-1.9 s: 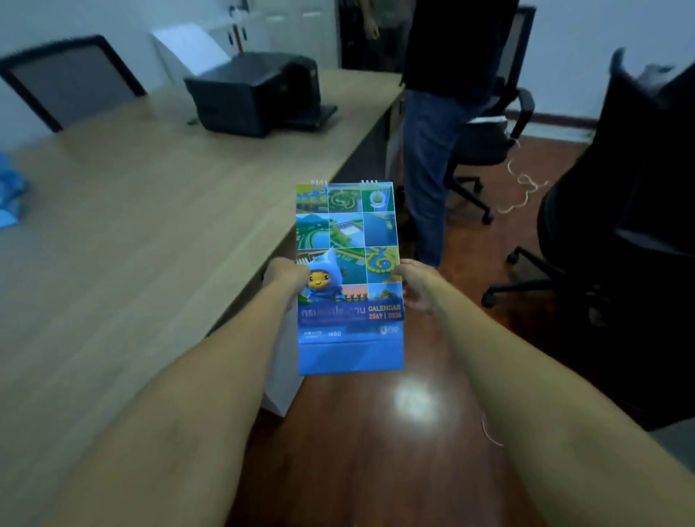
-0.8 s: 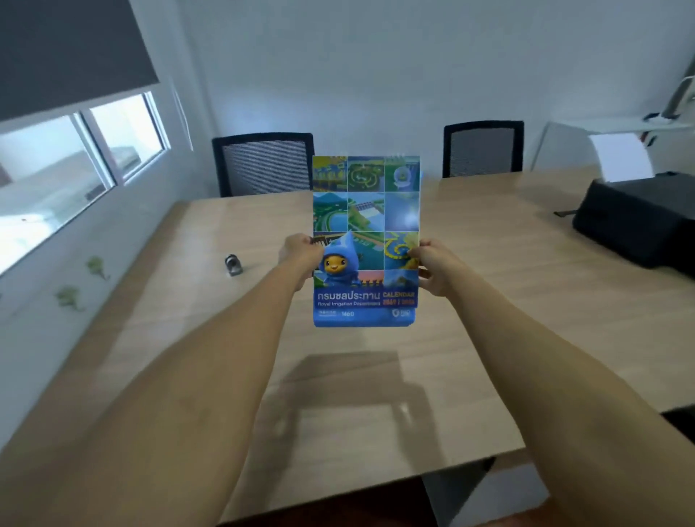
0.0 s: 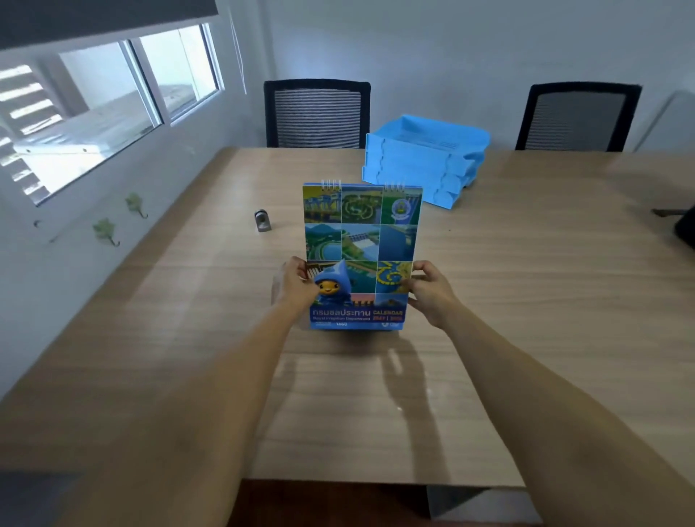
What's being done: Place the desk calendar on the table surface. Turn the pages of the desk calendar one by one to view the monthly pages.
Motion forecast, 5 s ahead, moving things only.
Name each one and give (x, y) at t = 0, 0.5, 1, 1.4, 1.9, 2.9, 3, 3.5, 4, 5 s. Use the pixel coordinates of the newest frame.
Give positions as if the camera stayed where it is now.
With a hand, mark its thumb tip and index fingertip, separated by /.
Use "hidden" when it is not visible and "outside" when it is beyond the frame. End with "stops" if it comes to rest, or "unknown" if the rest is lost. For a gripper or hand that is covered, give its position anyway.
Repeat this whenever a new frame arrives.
blue spiral-bound desk calendar: (359, 258) (360, 270) (360, 272) (361, 275) (360, 289) (369, 293) (372, 292) (361, 287) stops
left hand: (320, 283)/(310, 273) (319, 297)/(309, 285) (313, 287)/(320, 271) (316, 289)/(330, 284) (308, 277)/(303, 279) (306, 278)/(310, 276) (306, 281)/(313, 279) (306, 281)/(309, 280) (307, 282)/(311, 281) (322, 178)/(323, 176)
right hand: (399, 284)/(406, 275) (400, 294)/(403, 286) (407, 297)/(406, 269) (401, 294)/(393, 284) (410, 281)/(415, 286) (425, 270)/(435, 273) (433, 260)/(446, 265) (425, 164)/(411, 160) (399, 208)/(396, 192) (431, 176)/(406, 187)

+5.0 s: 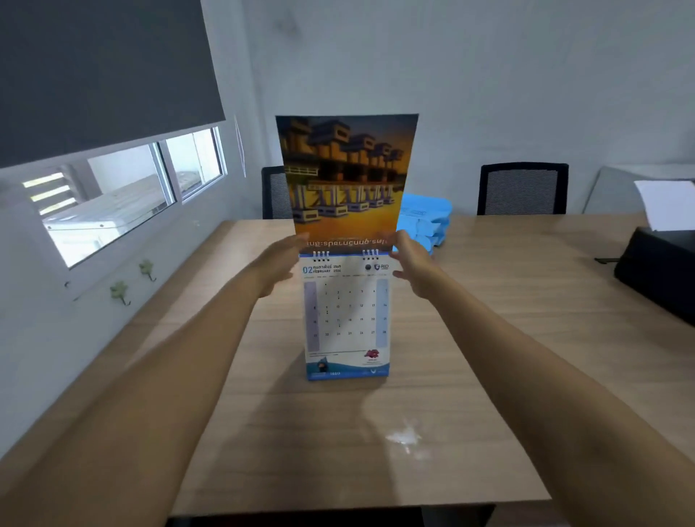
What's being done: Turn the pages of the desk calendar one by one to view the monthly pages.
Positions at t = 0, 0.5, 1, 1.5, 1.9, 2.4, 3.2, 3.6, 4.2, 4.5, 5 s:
left hand: (314, 235)/(315, 234) (313, 264)/(307, 241) (316, 310)/(305, 293) (301, 277)/(303, 291) (297, 227)/(310, 236) (326, 250)/(315, 248) (330, 280)/(319, 287) (298, 292)/(296, 289) (294, 235)/(302, 237) (311, 262)/(313, 237) (311, 276)/(315, 247)
right hand: (394, 231)/(377, 240) (374, 264)/(381, 241) (386, 309)/(380, 307) (395, 287)/(388, 294) (391, 239)/(379, 241) (386, 274)/(386, 239) (381, 303)/(377, 301) (395, 287)/(393, 288) (395, 237)/(387, 236) (376, 266)/(370, 240) (380, 275)/(375, 243)

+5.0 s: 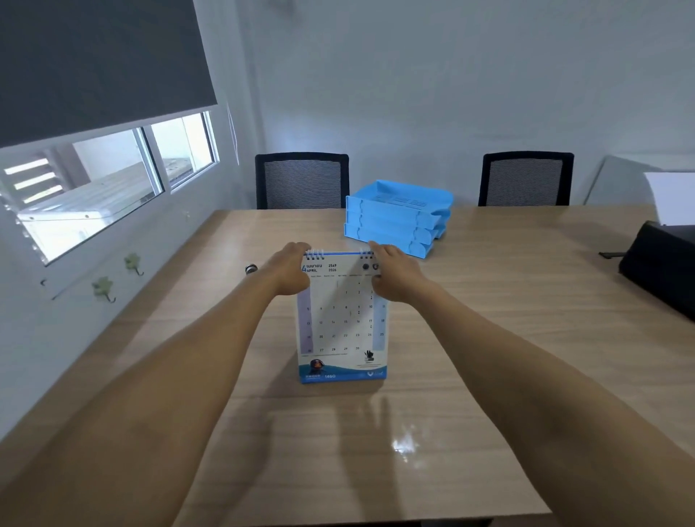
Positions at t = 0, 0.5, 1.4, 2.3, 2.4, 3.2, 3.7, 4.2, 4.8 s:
left hand: (303, 277)/(308, 245) (306, 305)/(305, 282) (289, 252)/(299, 248) (295, 270)/(297, 250) (297, 269)/(298, 252) (316, 317)/(312, 302) (271, 267)/(295, 280) (313, 264)/(309, 237) (314, 274)/(311, 237)
right hand: (378, 276)/(372, 241) (380, 307)/(374, 294) (404, 254)/(393, 241) (408, 269)/(389, 246) (401, 270)/(388, 248) (377, 302)/(369, 306) (415, 278)/(393, 275) (382, 276)/(375, 232) (379, 277)/(373, 240)

